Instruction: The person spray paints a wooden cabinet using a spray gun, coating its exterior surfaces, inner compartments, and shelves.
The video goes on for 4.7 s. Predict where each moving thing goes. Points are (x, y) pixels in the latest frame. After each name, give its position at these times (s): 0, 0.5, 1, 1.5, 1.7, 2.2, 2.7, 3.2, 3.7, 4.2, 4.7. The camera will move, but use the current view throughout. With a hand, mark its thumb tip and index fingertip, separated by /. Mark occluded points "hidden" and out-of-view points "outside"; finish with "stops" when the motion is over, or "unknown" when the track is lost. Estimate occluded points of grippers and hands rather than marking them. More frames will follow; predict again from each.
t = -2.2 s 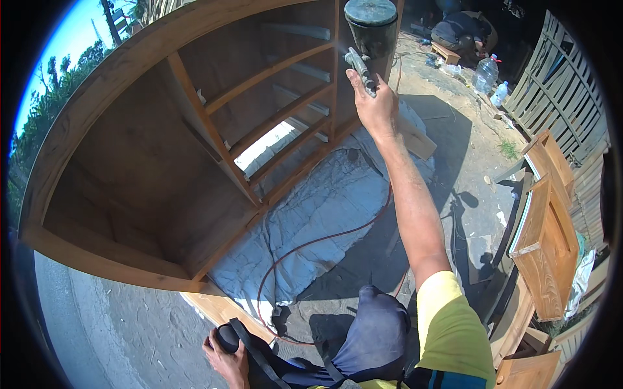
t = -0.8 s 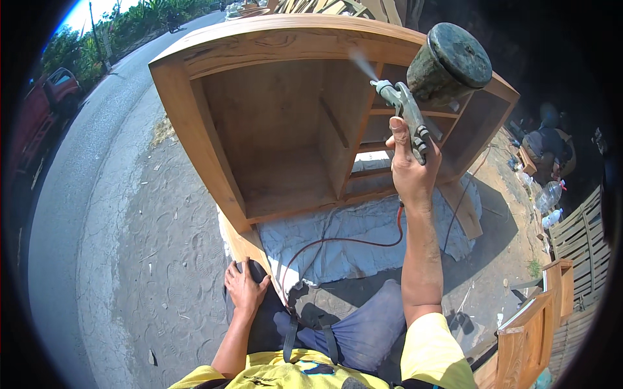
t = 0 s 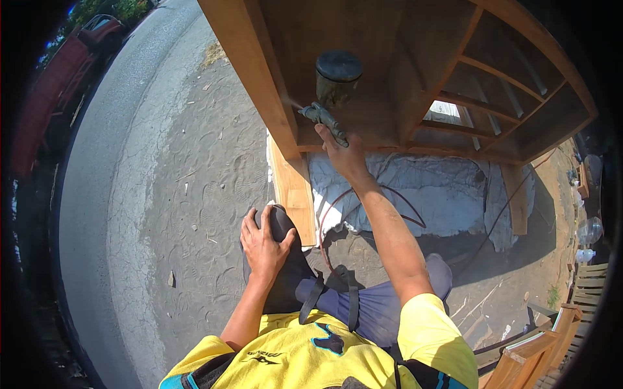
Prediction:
metal spray gun with paint cup: (331, 100) (331, 134) (349, 25) (347, 31) (340, 76) (336, 124) (347, 69) outside (341, 88) (327, 137) (336, 141)
left hand: (289, 233)/(268, 207) (277, 239)/(252, 218) (282, 232)/(257, 212) (279, 233)/(255, 213) (278, 234)/(255, 214) (278, 234)/(255, 214) (279, 233)/(256, 212) (284, 230)/(259, 209) unknown
right hand: (318, 128)/(322, 140) (324, 155)/(329, 162) (333, 64)/(334, 66) (327, 66)/(328, 81) (329, 104)/(335, 124) (329, 145)/(330, 139) (337, 103)/(343, 116) (338, 30)/(341, 47) (333, 121)/(336, 126) (323, 163)/(332, 168) (323, 165)/(333, 176)

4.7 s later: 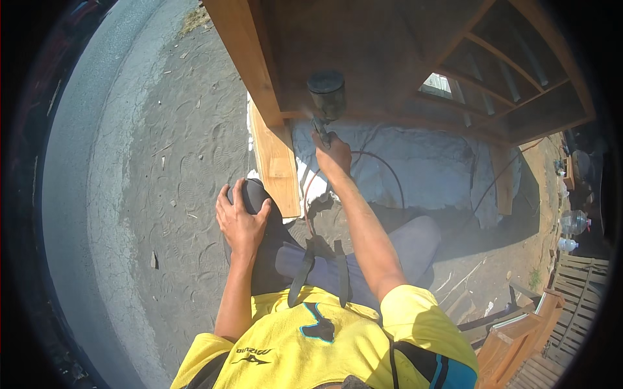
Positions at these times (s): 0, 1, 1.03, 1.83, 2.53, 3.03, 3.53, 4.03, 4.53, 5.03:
metal spray gun with paint cup: (326, 107) (327, 99) (323, 99) (391, 93) (320, 94) (396, 116) (364, 119) (340, 100) outside (347, 57)
left hand: (264, 204)/(240, 181) (258, 196)/(238, 172) (258, 196)/(238, 172) (262, 195)/(242, 170) (265, 194)/(247, 169) unknown
right hand: (312, 133)/(321, 144) (310, 122)/(319, 134) (304, 122)/(314, 134) (370, 111)/(379, 122) (303, 117)/(308, 129) (372, 134)/(380, 149) (342, 139)/(346, 149) (321, 123)/(321, 135) outside/(319, 9) (322, 78)/(323, 97)

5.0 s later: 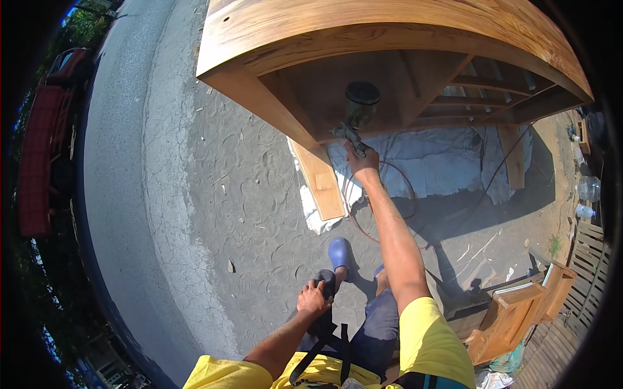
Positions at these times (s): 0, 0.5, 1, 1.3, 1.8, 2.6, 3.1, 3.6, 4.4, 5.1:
metal spray gun with paint cup: (357, 117) (367, 107) (432, 101) (534, 124) (450, 123) (453, 121) (409, 143) (413, 127) (418, 109) (403, 130)
left hand: (331, 299)/(323, 283) (340, 316)/(330, 303) (306, 312)/(302, 308) (280, 323)/(274, 319) (261, 294)/(255, 267) (315, 234)/(326, 223) (323, 219)/(333, 209) (323, 219)/(334, 210) (326, 222)/(337, 213) (320, 218)/(328, 210)
right hand: (343, 141)/(346, 149) (346, 138)/(345, 148) (404, 165)/(408, 173) (500, 151)/(489, 171) (414, 132)/(413, 152) (414, 125)/(420, 136) (386, 147)/(389, 155) (384, 136)/(394, 147) (391, 115)/(405, 119) (380, 136)/(386, 145)

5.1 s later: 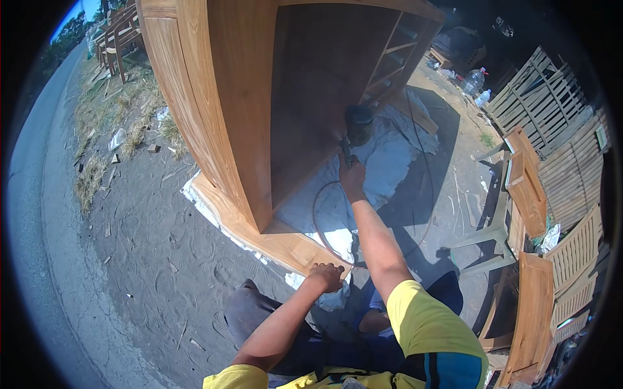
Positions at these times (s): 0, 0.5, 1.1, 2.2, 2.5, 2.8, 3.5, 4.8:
metal spray gun with paint cup: (355, 132) (380, 88) (395, 43) (346, 126) (351, 104) (386, 43) (365, 65) (383, 40)
right hand: (339, 153)/(346, 162) (362, 112)/(369, 113) (368, 62)/(376, 70) (332, 148)/(341, 153) (338, 131)/(346, 132) (360, 67)/(371, 65) (343, 90)/(353, 87) (352, 57)/(361, 57)

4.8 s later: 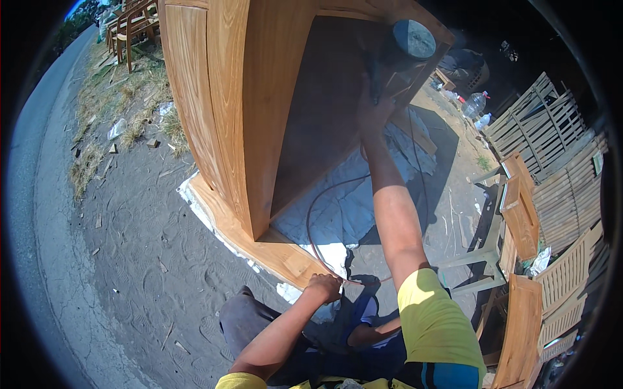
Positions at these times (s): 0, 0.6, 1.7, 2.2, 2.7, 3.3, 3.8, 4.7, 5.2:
metal spray gun with paint cup: (397, 60) (374, 77) (343, 101) (387, 60) (352, 85) (335, 119) (371, 61) (331, 84) (321, 117)
left hand: (340, 296)/(338, 282) (340, 296)/(338, 283) (322, 303)/(320, 293) (326, 300)/(326, 291) (329, 297)/(328, 289) (334, 296)/(333, 288) (327, 297)/(327, 289) (325, 297)/(325, 289) (327, 304)/(324, 289)
right hand: (365, 74)/(374, 74) (347, 97)/(352, 100) (325, 122)/(332, 121) (353, 74)/(357, 79) (333, 104)/(338, 109) (327, 144)/(332, 146) (340, 77)/(344, 84) (316, 108)/(323, 112) (318, 144)/(319, 145)

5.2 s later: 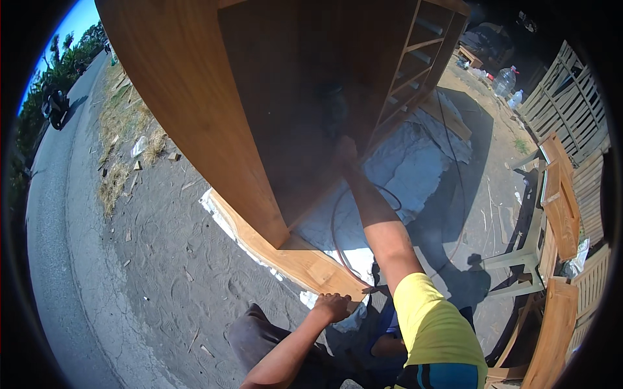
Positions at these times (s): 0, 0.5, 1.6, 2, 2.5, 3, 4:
metal spray gun with paint cup: (334, 113) (351, 43) (361, 88) (326, 118) (362, 141) (393, 137) (401, 88)
right hand: (335, 143)/(337, 144) (328, 68)/(334, 70) (343, 111)/(352, 117) (321, 149)/(323, 150) (352, 166)/(361, 173) (377, 169)/(387, 179) (384, 119)/(394, 128)

